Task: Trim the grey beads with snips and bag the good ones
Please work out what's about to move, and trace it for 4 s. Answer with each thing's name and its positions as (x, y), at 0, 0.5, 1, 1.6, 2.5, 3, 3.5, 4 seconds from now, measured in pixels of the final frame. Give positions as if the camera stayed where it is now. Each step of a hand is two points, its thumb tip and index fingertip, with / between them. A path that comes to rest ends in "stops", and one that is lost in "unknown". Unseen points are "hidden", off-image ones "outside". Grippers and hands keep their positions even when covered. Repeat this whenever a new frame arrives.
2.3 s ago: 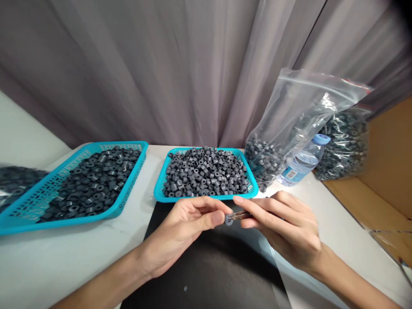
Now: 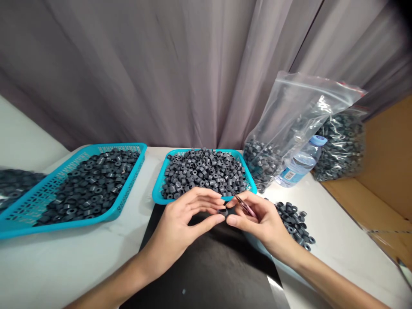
pink-handled snips: (246, 207) (247, 211) (349, 71) outside (284, 127) (220, 184) (223, 179) (225, 178)
handful of grey beads: hidden hidden hidden hidden (217, 146) (206, 198) (194, 200) (198, 205)
left hand: (222, 218)/(218, 200) (221, 218)/(220, 204) (193, 180)/(191, 181) (231, 160)/(226, 153) (226, 145)/(223, 155) (210, 184)/(220, 188) (200, 185)/(206, 192) (203, 185)/(215, 203)
right hand: (229, 219)/(230, 210) (227, 217)/(228, 216) (338, 82)/(345, 64) outside/(403, 42) (284, 131)/(277, 137) (213, 203)/(205, 187) (212, 188)/(215, 185) (214, 193)/(219, 184)

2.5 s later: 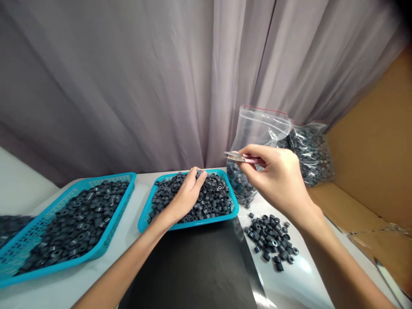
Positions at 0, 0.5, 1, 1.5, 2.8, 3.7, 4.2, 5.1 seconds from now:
pink-handled snips: (243, 159) (200, 211) (204, 206) (204, 205) (206, 213) (208, 210) (210, 214) (206, 217)
handful of grey beads: (199, 174) (188, 226) (179, 229) (182, 234) (187, 236) (186, 238) (193, 231) (186, 241)
left hand: (206, 173)/(206, 181) (192, 212)/(202, 214) (185, 214)/(189, 220) (187, 213)/(197, 230) (189, 216)/(207, 215) (192, 224)/(205, 220) (202, 234)/(212, 216) (193, 222)/(212, 225)
right hand: (243, 162)/(240, 167) (193, 231)/(188, 215) (193, 216)/(198, 212) (195, 221)/(200, 211) (196, 225)/(200, 222) (197, 221)/(201, 218) (206, 224)/(207, 222) (203, 225)/(202, 221)

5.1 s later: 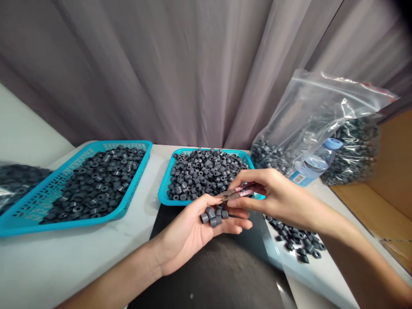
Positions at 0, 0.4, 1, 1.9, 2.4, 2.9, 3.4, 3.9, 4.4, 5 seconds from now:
pink-handled snips: (238, 193) (243, 190) (248, 185) (251, 182) (244, 187) (258, 168) (261, 183) (263, 198) (257, 187) (251, 178)
handful of grey beads: (214, 215) (217, 216) (211, 204) (212, 204) (213, 210) (216, 212) hidden hidden hidden hidden
left hand: (221, 197)/(244, 202) (230, 200)/(244, 202) (233, 202)/(236, 201) (230, 198)/(239, 197) (221, 192)/(239, 197) (225, 197)/(235, 205) (328, 29)/(325, 44) (364, 70)/(348, 77) (219, 159)/(214, 162) (213, 173)/(207, 174)
right hand: (234, 201)/(231, 197) (234, 199)/(233, 198) (233, 194)/(234, 194) (236, 192)/(238, 191) (230, 195)/(232, 199) (244, 170)/(248, 179) (275, 195)/(272, 203) (277, 202)/(264, 206) (248, 171)/(245, 170) (245, 185)/(248, 185)

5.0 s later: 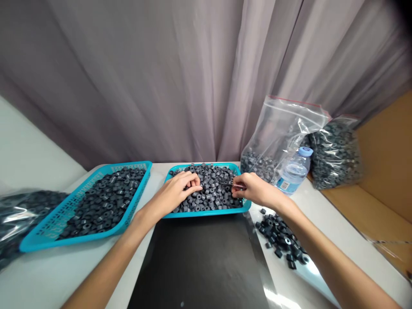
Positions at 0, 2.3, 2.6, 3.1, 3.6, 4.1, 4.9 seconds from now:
pink-handled snips: (239, 190) (340, 126) (330, 121) (334, 125) (328, 129) (336, 128) (336, 113)
clear zip bag partly filled with beads: (278, 144) (277, 149) (270, 149) (266, 153) (270, 155) (272, 153) (272, 147)
handful of grey beads: hidden (207, 204) (208, 207) (203, 194) hidden hidden hidden
left hand: (203, 187)/(199, 189) (217, 192)/(218, 200) (218, 194)/(218, 203) (213, 182)/(213, 190) (272, 99)/(273, 102) (286, 99)/(280, 108) (288, 224)/(278, 205)
right hand: (235, 196)/(237, 196) (310, 132)/(316, 132) (301, 128)/(304, 119) (303, 130)/(302, 116) (301, 136)/(297, 110) (307, 132)/(305, 120) (311, 118)/(314, 105)

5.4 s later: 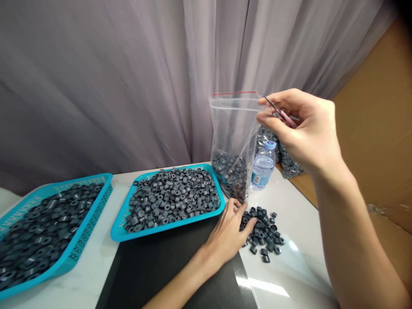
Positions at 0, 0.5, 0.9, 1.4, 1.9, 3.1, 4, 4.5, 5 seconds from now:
pink-handled snips: (282, 113) (283, 116) (283, 116) (296, 121) hidden (204, 183) (180, 214) (187, 203) (182, 211)
clear zip bag partly filled with beads: (235, 147) (235, 150) (237, 149) (234, 155) (228, 152) stops
handful of grey beads: hidden hidden hidden hidden hidden hidden (155, 175) (152, 183) (148, 184)
left hand: (257, 218)/(253, 205) (257, 224)/(257, 218) (253, 222)/(250, 215) (190, 178)/(192, 184) (186, 186)/(182, 173) (194, 188)/(196, 188) (157, 163)/(157, 173) (146, 164)/(152, 163) (141, 169)/(146, 164)
right hand: (263, 118)/(261, 106) (265, 121)/(262, 109) (265, 120)/(262, 110) (268, 115)/(271, 96) (199, 177)/(198, 180) (199, 185)/(201, 187) (179, 211)/(172, 209) (182, 198)/(183, 198) (173, 204)/(176, 203)

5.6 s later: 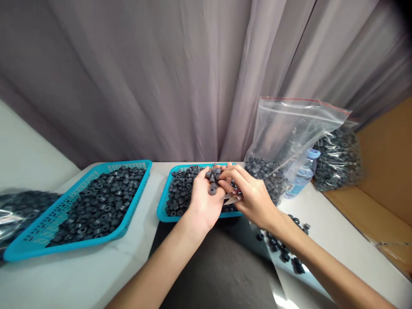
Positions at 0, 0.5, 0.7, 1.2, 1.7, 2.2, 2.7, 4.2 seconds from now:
pink-handled snips: (232, 198) (228, 220) (228, 209) (235, 203) (249, 204) (255, 205) (258, 209) (258, 196)
handful of grey beads: (214, 179) (202, 204) (207, 207) (213, 213) (221, 227) (220, 229) (225, 231) (223, 239)
left hand: (213, 169)/(220, 167) (204, 189)/(211, 188) (206, 193)/(213, 192) (215, 197)/(222, 199) (229, 210)/(233, 226) (222, 208)/(241, 209) (221, 211)/(242, 206) (224, 210)/(241, 221)
right hand: (226, 184)/(221, 182) (219, 209)/(211, 205) (223, 209)/(211, 202) (220, 203)/(218, 202) (234, 207)/(233, 208) (240, 214)/(235, 211) (244, 219)/(234, 214) (242, 208)/(236, 206)

